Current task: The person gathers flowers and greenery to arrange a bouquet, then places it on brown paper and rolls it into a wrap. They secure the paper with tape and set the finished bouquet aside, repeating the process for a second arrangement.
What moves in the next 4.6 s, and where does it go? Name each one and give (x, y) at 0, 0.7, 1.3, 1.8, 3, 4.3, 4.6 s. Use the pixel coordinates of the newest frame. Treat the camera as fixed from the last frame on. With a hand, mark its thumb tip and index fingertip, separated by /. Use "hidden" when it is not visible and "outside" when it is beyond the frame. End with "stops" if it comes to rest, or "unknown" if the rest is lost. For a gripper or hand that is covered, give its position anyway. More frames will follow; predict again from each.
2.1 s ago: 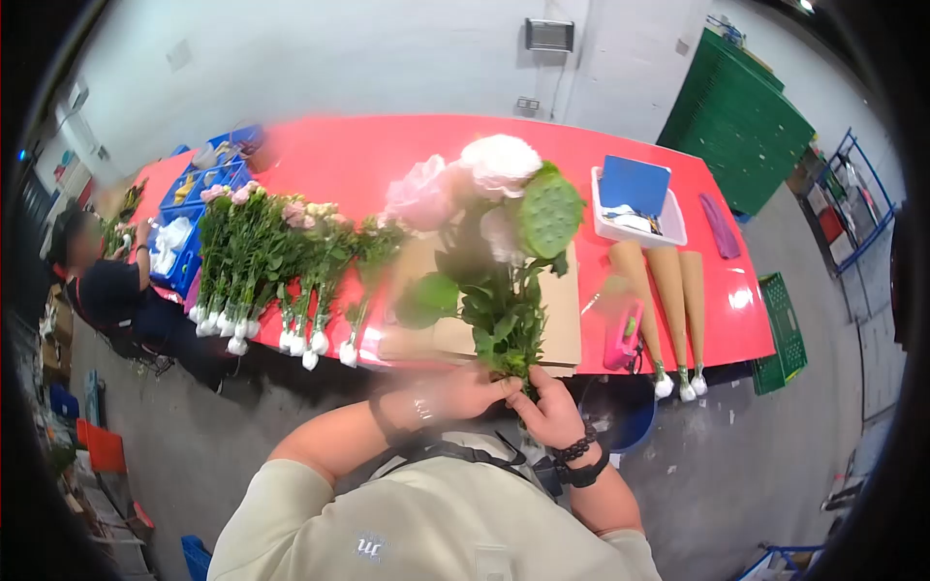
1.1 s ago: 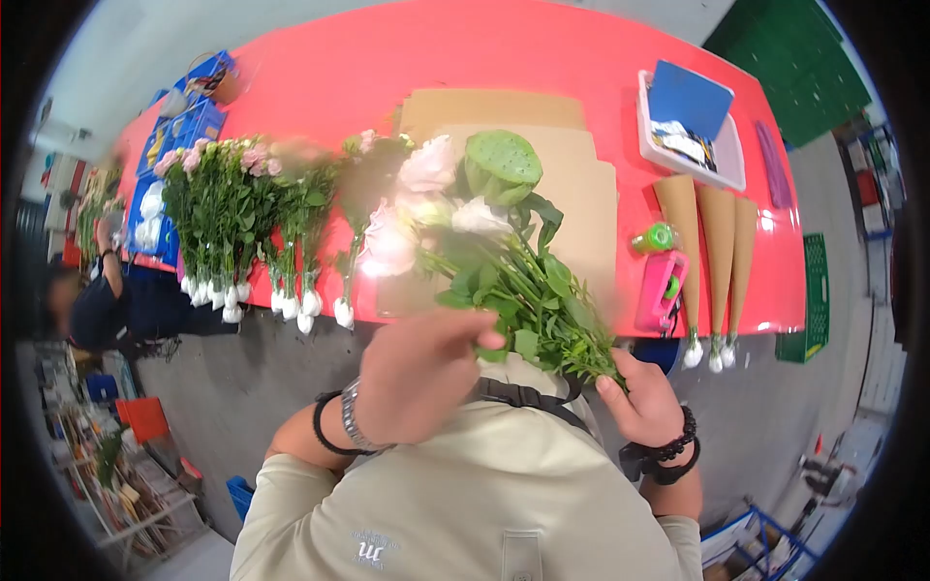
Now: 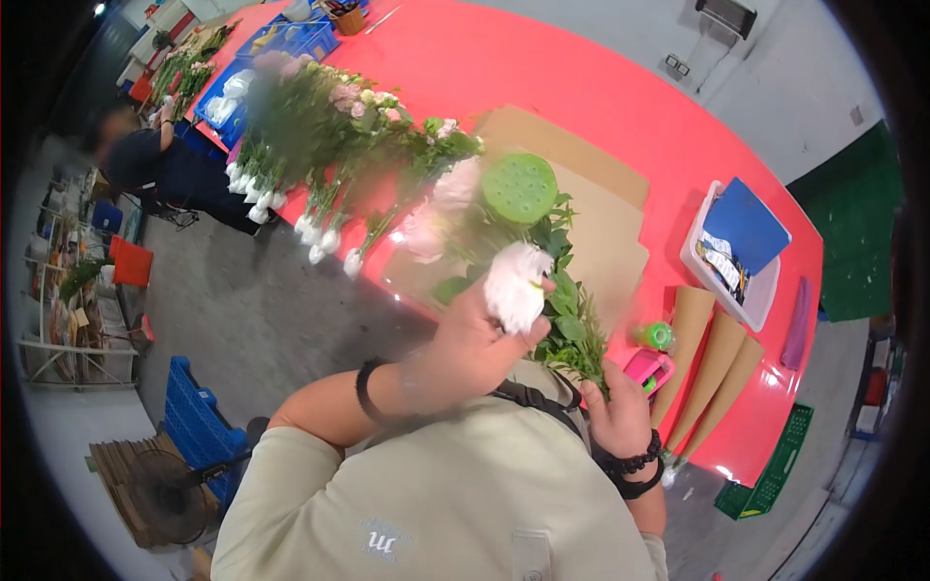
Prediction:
pink rose bouquet with lotus pod: (523, 261) (520, 257) (523, 265) (537, 256) (660, 339) (627, 449) (660, 507)
pale pink broken flower: (517, 286) (467, 351) (551, 437) (586, 419) hidden (558, 503) hidden
left hand: (545, 326)/(552, 284) (524, 339)/(548, 320) (546, 394)/(579, 369) (558, 389)/(585, 363) (635, 357)/(643, 346) (613, 451)/(600, 457) (626, 466)/(623, 469)
right hand: (586, 386)/(598, 363) (581, 378)/(599, 355) (572, 386)/(584, 362) (570, 386)/(578, 356) (627, 415)/(636, 406) (584, 511)/(603, 504) (614, 554)/(629, 547)

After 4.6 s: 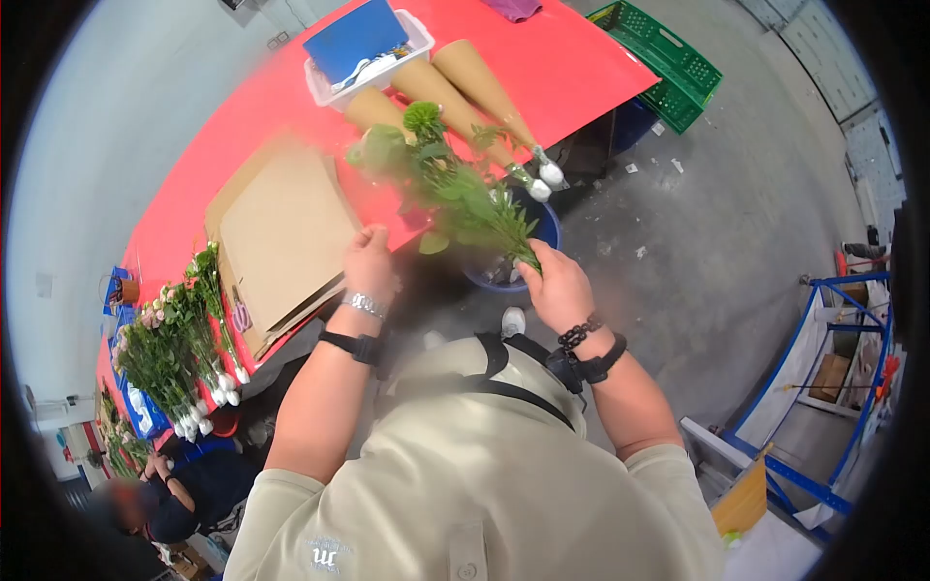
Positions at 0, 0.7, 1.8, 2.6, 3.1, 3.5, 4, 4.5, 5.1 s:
pink rose bouquet with lotus pod: (453, 189) (502, 171) (514, 170) (519, 171) (551, 147) (568, 142) (526, 135) (476, 152) (458, 195)
small leafy sprig: hidden hidden (531, 265) (565, 305) (538, 278) hidden hidden hidden hidden
left hand: (380, 222)/(384, 225) (512, 204)/(504, 189) (519, 262)/(518, 261) (552, 294)/(573, 280) (533, 266)/(540, 268) (497, 240)/(490, 239) (509, 252)/(515, 242) (482, 255)/(487, 230) (465, 298)/(461, 271)
right hand: (522, 266)/(530, 242) (574, 257)/(580, 232) (579, 251)/(586, 229) (576, 252)/(577, 227) (589, 240)/(595, 214) (602, 247)/(611, 221) (596, 263)/(593, 232) (599, 279)/(587, 259) (607, 307)/(589, 297)

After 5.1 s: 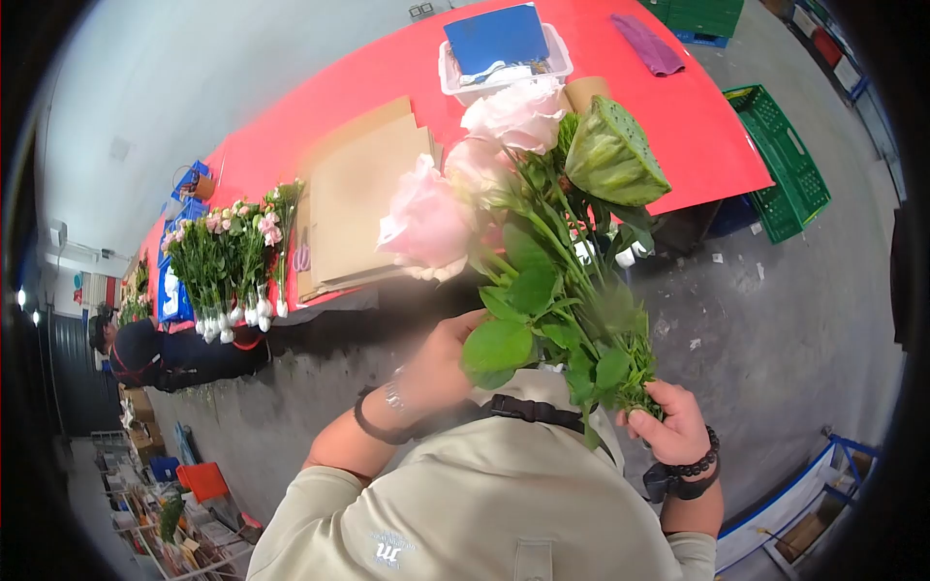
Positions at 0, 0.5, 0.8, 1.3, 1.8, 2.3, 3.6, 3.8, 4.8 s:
pink rose bouquet with lotus pod: (545, 254) (440, 265) (351, 262) (297, 247) (319, 204) (339, 229) (350, 202) stops
left hand: (512, 356)/(520, 327) (397, 350)/(411, 332) (322, 334)/(333, 328) (327, 288)/(331, 287) (367, 264)/(370, 253) (339, 265)/(341, 259) (320, 210)/(323, 176) (316, 220)/(323, 189) (336, 211)/(342, 198)
right hand: (631, 415)/(621, 397) (549, 398)/(542, 384) (421, 361)/(422, 355) (323, 307)/(329, 295) (355, 227)/(361, 218) (391, 221)/(389, 215) (421, 192)/(435, 200) (422, 189)/(434, 193) (375, 206)/(378, 181)

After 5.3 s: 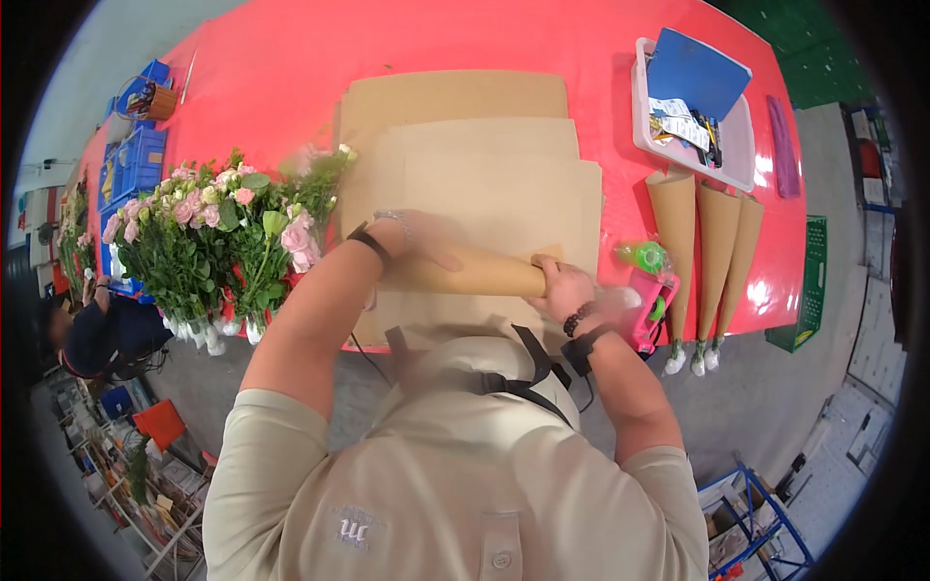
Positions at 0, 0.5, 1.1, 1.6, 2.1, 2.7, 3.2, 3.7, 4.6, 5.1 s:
pink rose bouquet with lotus pod: (472, 270) (472, 264) (494, 292) (495, 275) (506, 287) (515, 310) (516, 353) (522, 383) (708, 276) (704, 248)
brown wrapping paper sheet: (472, 270) (468, 264) (485, 291) (483, 271) (483, 281) (496, 304) (497, 347) (512, 373) (705, 264) (703, 238)
left hand: (462, 276)/(430, 246) (459, 246)/(416, 219) (489, 317)/(489, 282) (506, 290)/(494, 247) (505, 298)/(522, 256) (505, 334)/(515, 301) (509, 382)/(522, 341) (515, 418)/(516, 390) (604, 416)/(622, 391) (402, 453)/(389, 445)
right hand: (530, 295)/(538, 264) (518, 288)/(544, 261) (532, 300)/(546, 283) (539, 266)/(558, 251) (552, 299)/(549, 292) (648, 318)/(658, 315) (605, 356)/(605, 371) (551, 401)/(556, 409) (695, 349)/(718, 335) (691, 305)/(714, 295)

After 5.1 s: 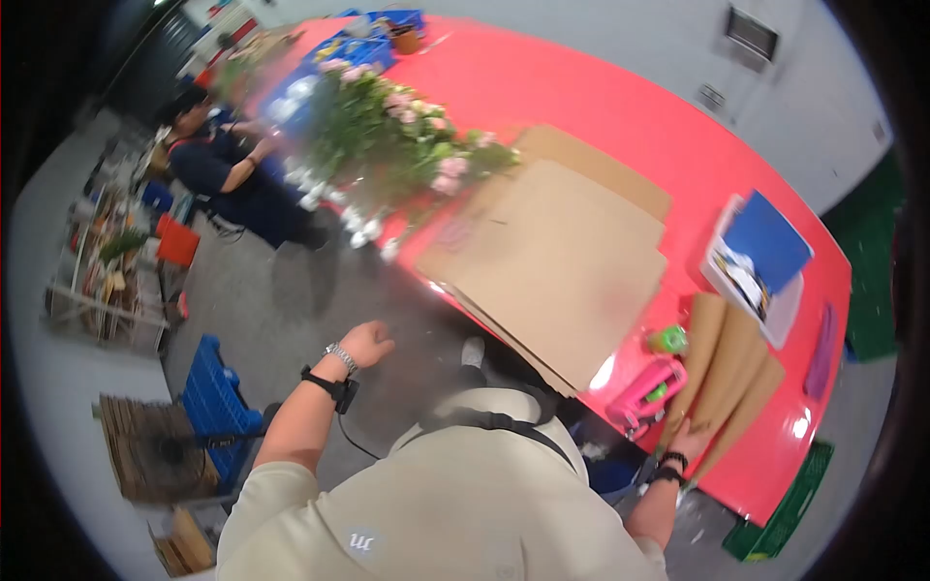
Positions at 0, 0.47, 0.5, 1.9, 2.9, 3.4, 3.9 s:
pink rose bouquet with green pompom: hidden (401, 173) (401, 174) (506, 129) (561, 201) (588, 204) (588, 227)
left hand: (390, 344)/(383, 336) (364, 221)/(365, 215) (366, 214)/(367, 209) (484, 228)/(514, 202) (555, 269)/(573, 238) (580, 280)/(598, 246) (591, 298)/(611, 272)
right hand: (687, 420)/(711, 423) (670, 414)/(689, 422) (662, 414)/(681, 422) (527, 248)/(549, 212) (593, 333)/(613, 307) (630, 331)/(620, 312) (632, 339)/(613, 329)

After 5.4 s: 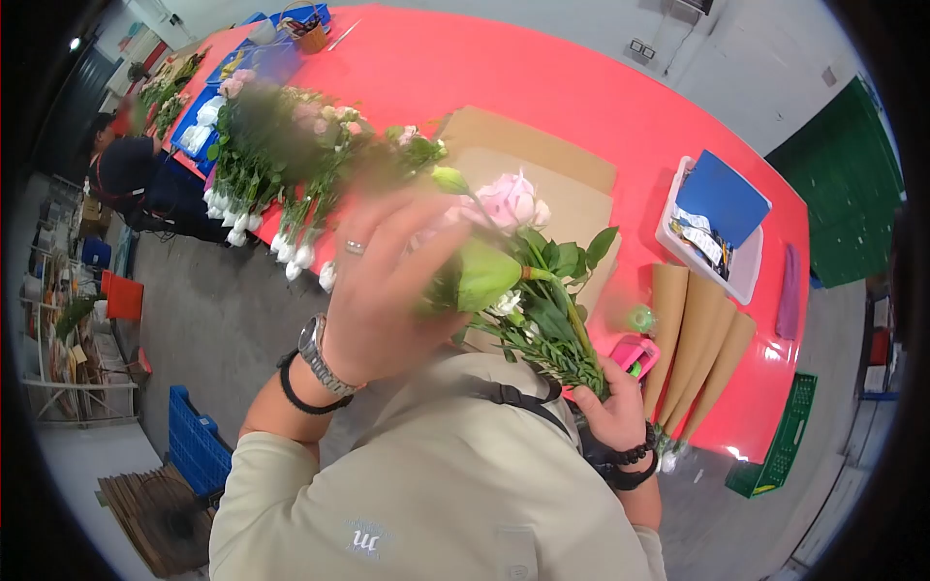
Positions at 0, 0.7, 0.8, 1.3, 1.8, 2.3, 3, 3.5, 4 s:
pink rose bouquet with green pompom: (530, 283) (516, 302) (515, 300) (508, 303) (511, 300) (509, 310) (564, 285) (576, 253) (535, 249)
left hand: (453, 304)/(461, 229) (444, 337)/(427, 303) (441, 339)/(424, 309) (432, 342)/(420, 326) (444, 342)/(418, 308) (439, 356)/(414, 324) (450, 322)/(455, 298) (478, 340)/(490, 313) (499, 308)/(519, 276)
right hand: (570, 388)/(581, 359) (572, 393)/(590, 358) (573, 391)/(590, 357) (573, 390)/(577, 358) (568, 395)/(586, 360) (567, 398)/(588, 361) (601, 347)/(588, 359) (597, 340)/(584, 366) (566, 353)/(559, 369)

